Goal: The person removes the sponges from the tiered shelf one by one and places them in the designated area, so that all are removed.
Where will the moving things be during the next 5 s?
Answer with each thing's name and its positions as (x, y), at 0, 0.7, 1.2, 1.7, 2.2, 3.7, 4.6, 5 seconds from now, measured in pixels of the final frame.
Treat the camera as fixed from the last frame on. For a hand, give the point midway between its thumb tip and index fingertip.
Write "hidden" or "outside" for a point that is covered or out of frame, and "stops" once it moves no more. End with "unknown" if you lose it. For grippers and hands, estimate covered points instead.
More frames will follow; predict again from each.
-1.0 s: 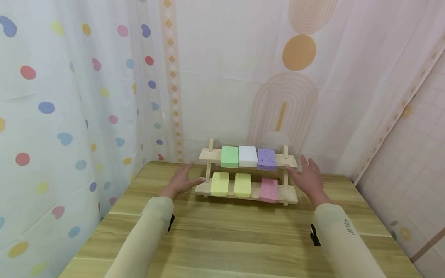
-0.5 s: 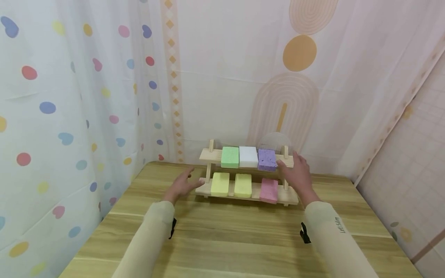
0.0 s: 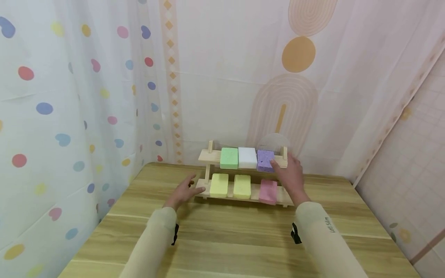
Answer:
purple sponge: (265, 161) (265, 161) (267, 159) (266, 160) (274, 158) (317, 180) (309, 193) (309, 193)
right hand: (269, 155) (260, 161) (257, 163) (257, 164) (266, 162) (308, 184) (301, 198) (303, 198)

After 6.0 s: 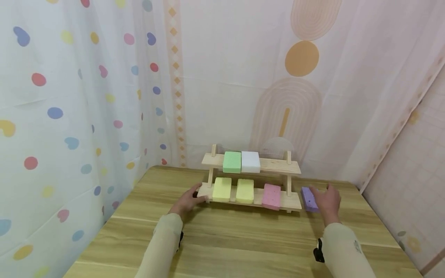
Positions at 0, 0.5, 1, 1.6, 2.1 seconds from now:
right hand: (308, 185) (302, 173) (290, 165) (266, 158) (249, 160)

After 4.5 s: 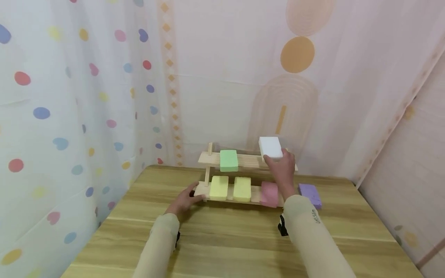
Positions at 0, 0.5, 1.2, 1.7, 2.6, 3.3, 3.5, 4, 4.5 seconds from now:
white sponge: (270, 148) (292, 144) (322, 146) (331, 161) (334, 190) (330, 198) stops
right hand: (262, 152) (284, 148) (314, 151) (322, 164) (324, 193) (321, 201) (320, 201) (324, 194) (320, 182)

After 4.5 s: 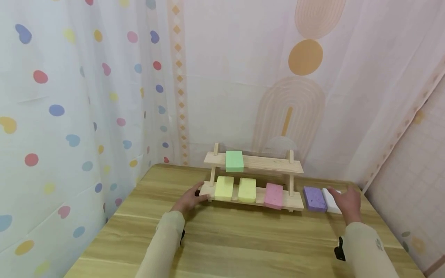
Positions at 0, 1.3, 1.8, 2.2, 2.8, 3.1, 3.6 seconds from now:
green sponge: (234, 161) (234, 161) (234, 161) (234, 161) (234, 160) (235, 160) (244, 159)
right hand: (326, 185) (260, 157) (238, 161) (230, 163) (224, 164) (225, 164) (235, 162)

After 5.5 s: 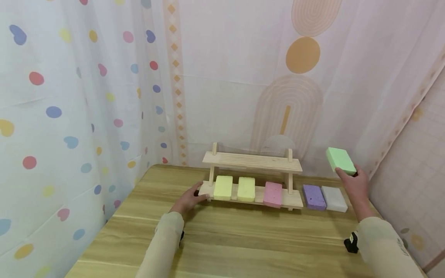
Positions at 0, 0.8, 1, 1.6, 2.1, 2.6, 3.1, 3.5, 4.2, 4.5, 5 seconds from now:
green sponge: (341, 161) (362, 189) (361, 192) (357, 203) stops
right hand: (331, 165) (354, 193) (354, 197) (351, 208) (353, 206) (344, 195) (322, 187) (303, 186) (279, 187) (272, 191) (264, 196)

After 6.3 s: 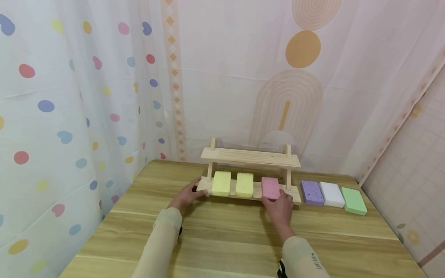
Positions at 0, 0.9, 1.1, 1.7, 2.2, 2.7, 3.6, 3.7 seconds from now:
pink sponge: (270, 188) (283, 189) (284, 190) (301, 195) (313, 206) (317, 213) (318, 216) (318, 216)
right hand: (261, 193) (274, 193) (275, 194) (293, 199) (305, 209) (309, 214) stops

